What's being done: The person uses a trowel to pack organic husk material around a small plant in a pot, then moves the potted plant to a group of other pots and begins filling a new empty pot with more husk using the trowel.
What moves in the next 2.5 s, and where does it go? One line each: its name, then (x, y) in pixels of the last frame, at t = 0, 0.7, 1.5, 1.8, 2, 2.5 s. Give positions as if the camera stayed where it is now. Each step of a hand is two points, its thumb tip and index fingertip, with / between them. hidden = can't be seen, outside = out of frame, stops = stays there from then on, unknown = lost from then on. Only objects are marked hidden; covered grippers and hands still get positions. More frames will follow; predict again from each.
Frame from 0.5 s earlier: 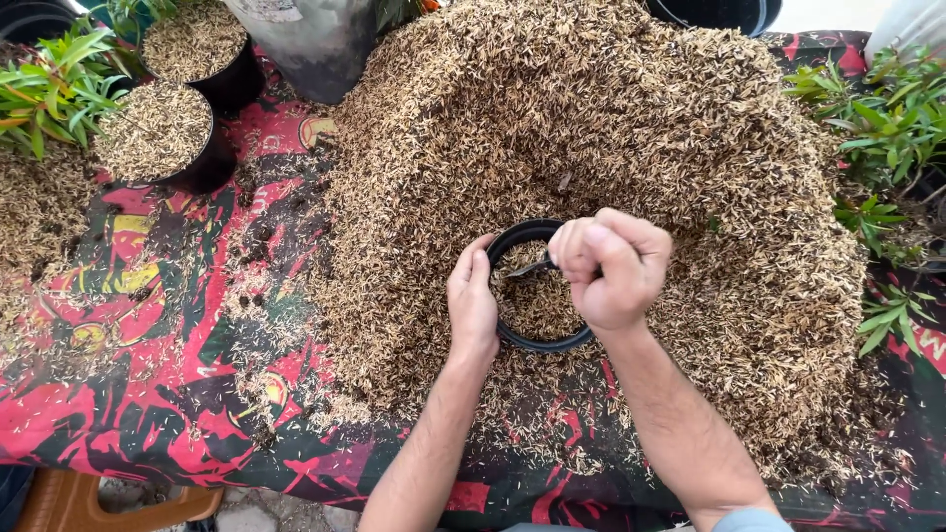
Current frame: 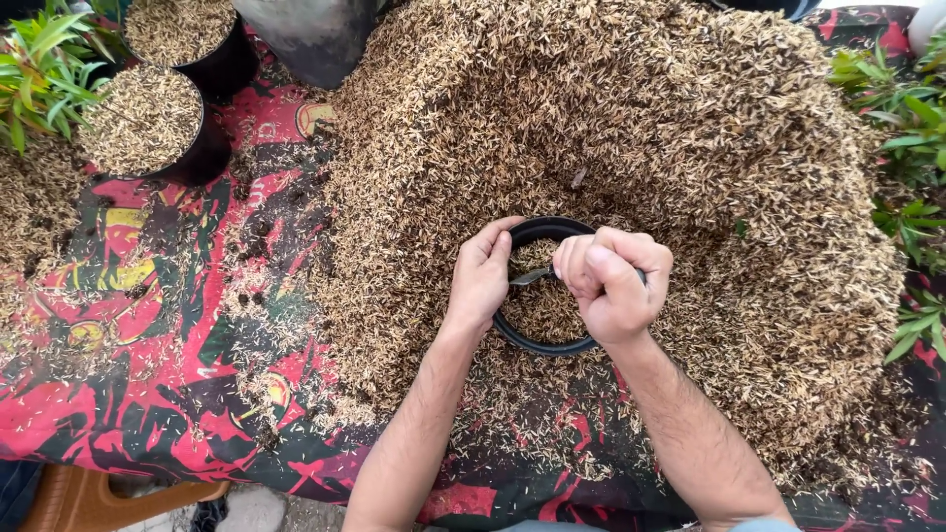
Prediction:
small metal trowel: (542, 273) (549, 269) (593, 271) (569, 274) (565, 273) (600, 265)
left hand: (506, 233)/(526, 216) (498, 234)/(517, 221) (494, 251)/(509, 228) (518, 236)/(539, 220) (517, 237)/(540, 223) (495, 259)/(511, 237)
right hand: (581, 246)/(593, 293) (596, 234)/(606, 280) (674, 250)/(678, 299) (615, 253)/(624, 299) (605, 251)/(613, 299) (674, 239)/(680, 288)

